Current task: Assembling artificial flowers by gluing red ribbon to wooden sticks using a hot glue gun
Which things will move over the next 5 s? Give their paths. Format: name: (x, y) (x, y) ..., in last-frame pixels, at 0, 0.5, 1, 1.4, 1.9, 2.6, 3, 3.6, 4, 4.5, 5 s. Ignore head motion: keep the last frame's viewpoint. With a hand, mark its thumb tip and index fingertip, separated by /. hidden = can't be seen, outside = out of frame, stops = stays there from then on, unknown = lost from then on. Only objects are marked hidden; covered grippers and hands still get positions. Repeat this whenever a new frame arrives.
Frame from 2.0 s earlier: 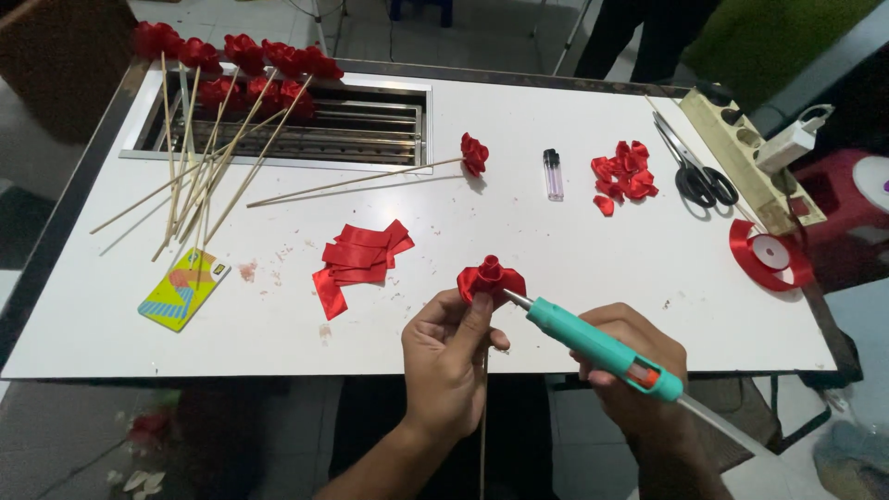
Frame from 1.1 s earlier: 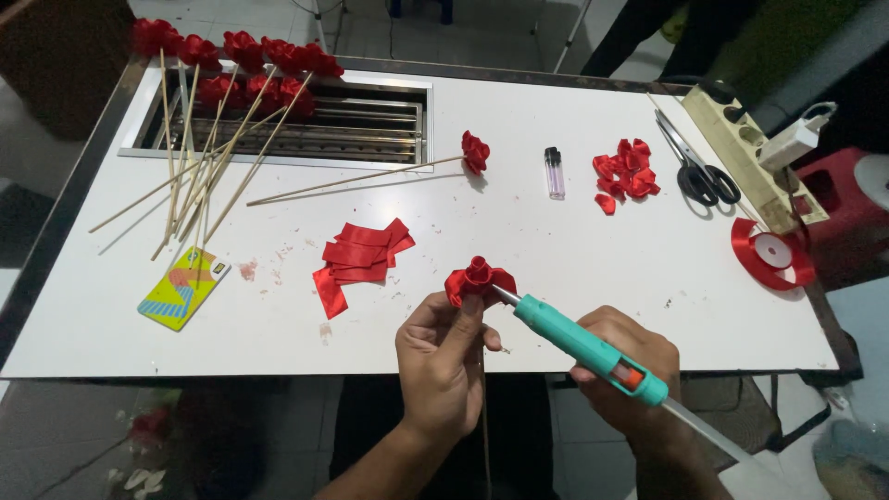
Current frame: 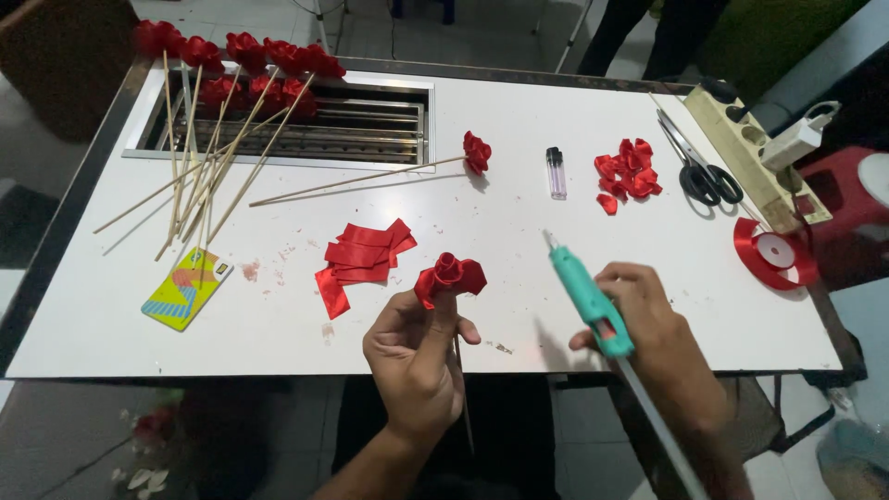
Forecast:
teal hot glue gun: (590, 300) (632, 270) (636, 273) (636, 273) (636, 273) (636, 273) (636, 273) (636, 273) (636, 273) (625, 271) (772, 346)
small red ribbon rose on a wooden stick: (449, 278) (473, 295) (503, 320) (506, 324) (511, 331) (520, 353) (518, 358) (516, 359) (481, 319) (468, 279) (480, 275)
left hand: (447, 301)/(448, 294) (468, 319)/(465, 306) (501, 343)/(495, 327) (499, 341)/(492, 327) (498, 343)/(489, 349) (503, 359)/(495, 369) (502, 365)/(495, 372) (497, 367)/(491, 375) (477, 344)/(463, 323) (479, 301)/(464, 290) (483, 298)/(460, 278)
right hand: (570, 347)/(592, 293) (644, 301)/(645, 266) (540, 331)/(532, 306) (517, 345)/(511, 331) (518, 349)/(515, 336) (520, 369)/(524, 363) (520, 371)/(526, 360) (522, 381)/(521, 365) (622, 338)/(640, 282) (644, 321)/(645, 270) (711, 349)/(701, 323)

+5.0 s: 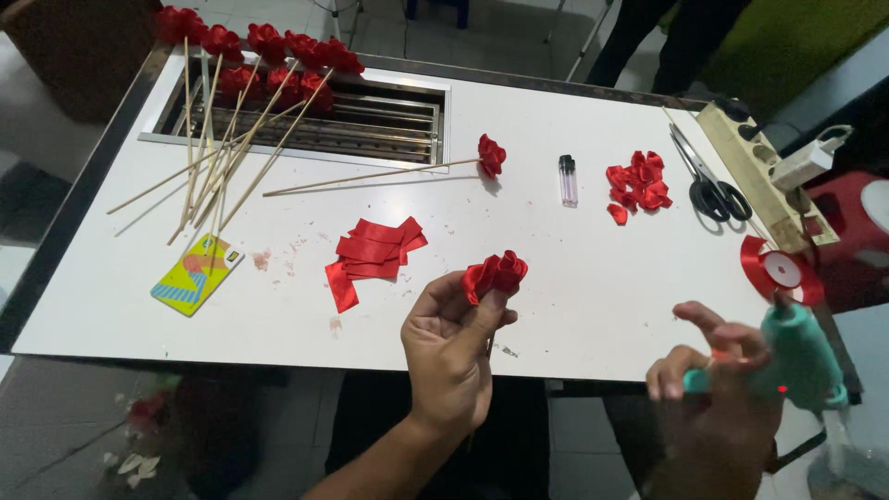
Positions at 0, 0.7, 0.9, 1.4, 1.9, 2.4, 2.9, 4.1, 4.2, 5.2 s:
teal hot glue gun: (795, 358) (588, 392) (587, 385) (587, 383) (585, 387) (572, 403) (580, 417) (646, 287) stops
small red ribbon rose on a wooden stick: (495, 276) (515, 283) (515, 284) (512, 285) (510, 286) (507, 285) (490, 276) (504, 277) (503, 277) (520, 297)
left hand: (497, 299)/(475, 278) (503, 307)/(483, 290) (504, 310)/(480, 295) (503, 315)/(483, 301) (500, 316)/(480, 303) (499, 320)/(475, 313) (488, 307)/(461, 306) (497, 322)/(484, 312) (497, 335)/(483, 310) (503, 323)/(483, 313)
right hand: (723, 361)/(714, 335) (578, 433)/(545, 384) (578, 421)/(547, 370) (572, 407)/(558, 396) (564, 413)/(562, 394) (560, 442)/(547, 427) (575, 460)/(544, 445) (468, 358)/(523, 327) (471, 340)/(520, 317) (518, 329)/(534, 320)

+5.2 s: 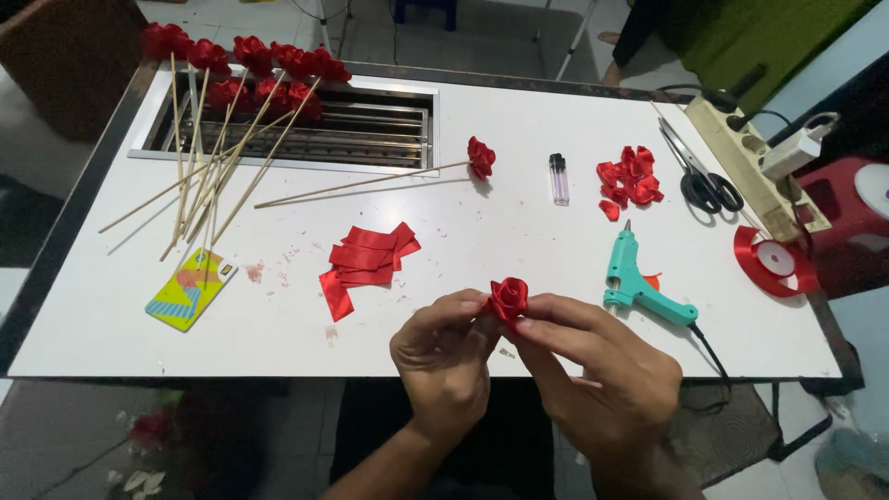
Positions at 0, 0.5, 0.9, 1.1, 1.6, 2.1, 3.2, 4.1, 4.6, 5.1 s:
small red ribbon rose on a wooden stick: (508, 299) (507, 296) (507, 301) (506, 304) (509, 316) (523, 334) (540, 389) (543, 398) (500, 324) (513, 332)
left hand: (494, 325)/(473, 316) (496, 317)/(483, 298) (495, 318)/(480, 297) (497, 318)/(482, 297) (495, 327)/(487, 306) (508, 341)/(493, 318) (528, 382)/(511, 378) (520, 390)/(522, 392) (486, 334)/(484, 299) (497, 339)/(510, 331)
right hand: (506, 331)/(521, 322) (517, 333)/(515, 321) (513, 321)/(519, 320) (522, 316)/(554, 330) (517, 330)/(559, 333) (530, 331)/(534, 316) (522, 361)/(549, 357) (541, 390)/(550, 383) (511, 365)/(529, 320) (521, 363)/(529, 329)

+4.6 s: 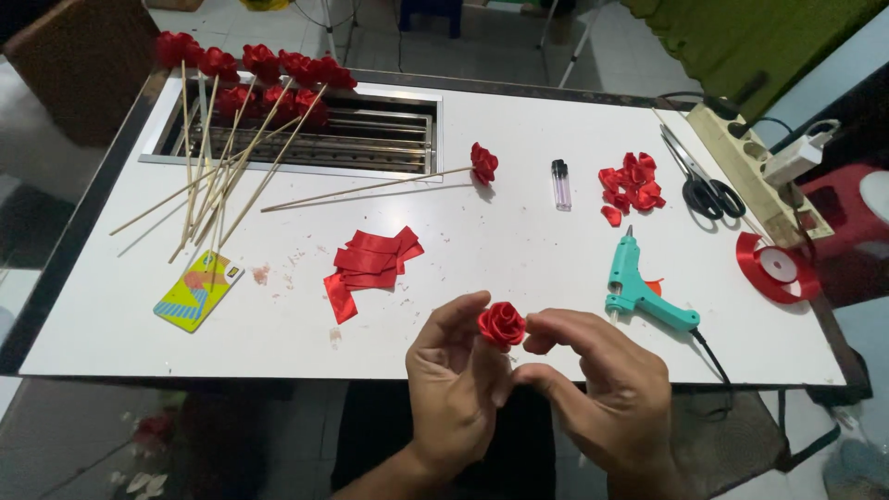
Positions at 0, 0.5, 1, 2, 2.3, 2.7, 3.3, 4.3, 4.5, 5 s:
small red ribbon rose on a wooden stick: (501, 325) (514, 332) (519, 345) (480, 325) (474, 330) (542, 269) (546, 147) (541, 156) stops
red ribbon petal: hidden hidden hidden hidden hidden hidden hidden hidden (613, 152) (543, 204)
left hand: (487, 335)/(485, 301) (498, 341)/(512, 333) (506, 360)/(503, 353) (472, 341)/(480, 336) (472, 347)/(464, 342) (467, 357)/(472, 262) (379, 275)/(359, 241) (555, 261)/(555, 251) (588, 267)/(591, 239) (549, 215)/(547, 195)
right hand: (512, 366)/(530, 322) (522, 363)/(530, 330) (522, 366)/(528, 349) (482, 395)/(474, 375) (475, 396)/(463, 377) (498, 388)/(491, 380) (538, 230)/(542, 215) (624, 155)/(625, 136) (611, 159)/(618, 142) (545, 209)/(560, 186)

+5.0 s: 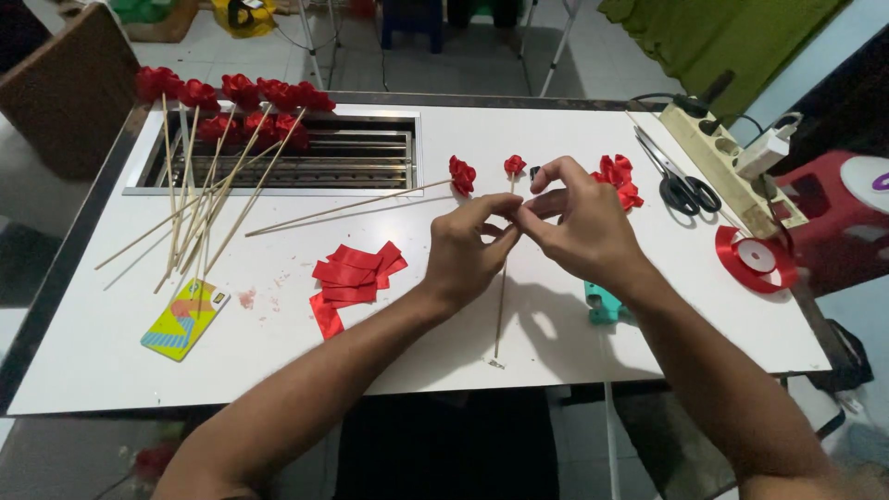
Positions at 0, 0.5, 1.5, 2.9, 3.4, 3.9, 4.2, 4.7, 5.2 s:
teal hot glue gun: (603, 303) (608, 296) (741, 69) (569, 182) (568, 181) (577, 174) (592, 211) (568, 253) (570, 260)
red ribbon petal: (517, 212) (494, 197) (483, 194) (489, 182) stops
left hand: (524, 223)/(520, 203) (484, 200)/(498, 185) (478, 201)/(485, 182) (482, 194)/(488, 173) (481, 196)/(488, 174) (484, 195)/(489, 173) (479, 196)/(482, 171) (482, 196)/(484, 174) (481, 196)/(473, 158)
right hand: (519, 217)/(531, 194) (617, 337)/(612, 276) (707, 137)/(698, 92) (564, 188)/(574, 220) (560, 190)/(573, 224) (561, 184)/(578, 218) (592, 260)/(582, 221) (601, 279)/(571, 237) (589, 231)/(584, 212)

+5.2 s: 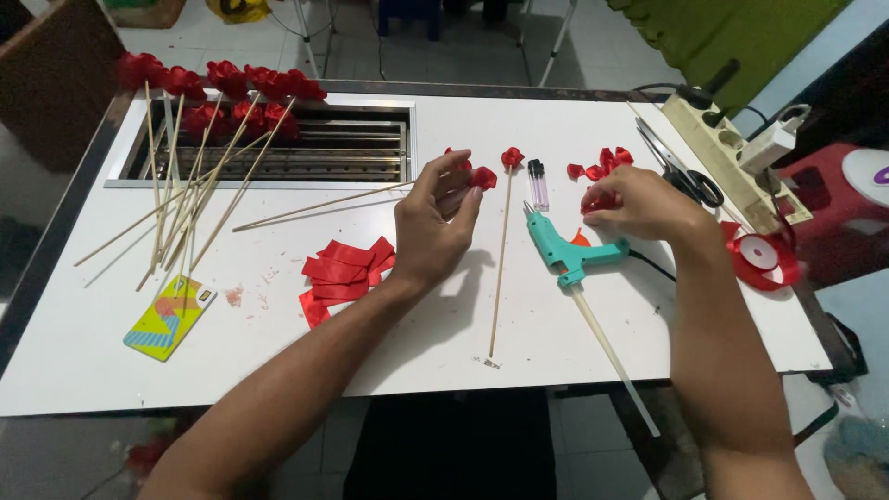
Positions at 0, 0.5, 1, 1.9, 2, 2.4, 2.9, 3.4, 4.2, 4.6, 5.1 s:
red ribbon petal: (483, 178) (495, 190) (505, 202) (510, 217) (510, 215) (508, 214) (513, 221) (497, 208) (493, 193) (491, 187) (472, 179)
red ribbon petal: (592, 206) (553, 208) (528, 222) (518, 227) (519, 227) (519, 224) (524, 232) (512, 216) (496, 197) (494, 190) (476, 181)
red ribbon petal: hidden hidden hidden hidden hidden hidden hidden hidden (572, 159) (497, 229) (472, 242)
left hand: (476, 192)/(467, 152) (491, 201)/(481, 170) (499, 212)/(499, 171) (500, 225)/(507, 172) (500, 223)/(503, 171) (512, 233)/(503, 171) (510, 230)/(503, 178) (498, 213)/(494, 181) (480, 201)/(490, 181) (482, 196)/(487, 176) (460, 190)/(476, 163)
right hand: (588, 227)/(583, 208) (564, 221)/(555, 179) (529, 219)/(520, 209) (520, 228)/(509, 196) (521, 226)/(510, 195) (517, 222)/(509, 206) (523, 225)/(515, 222) (519, 225)/(507, 177) (572, 163)/(578, 159) (499, 235)/(499, 226) (575, 245)/(552, 213)

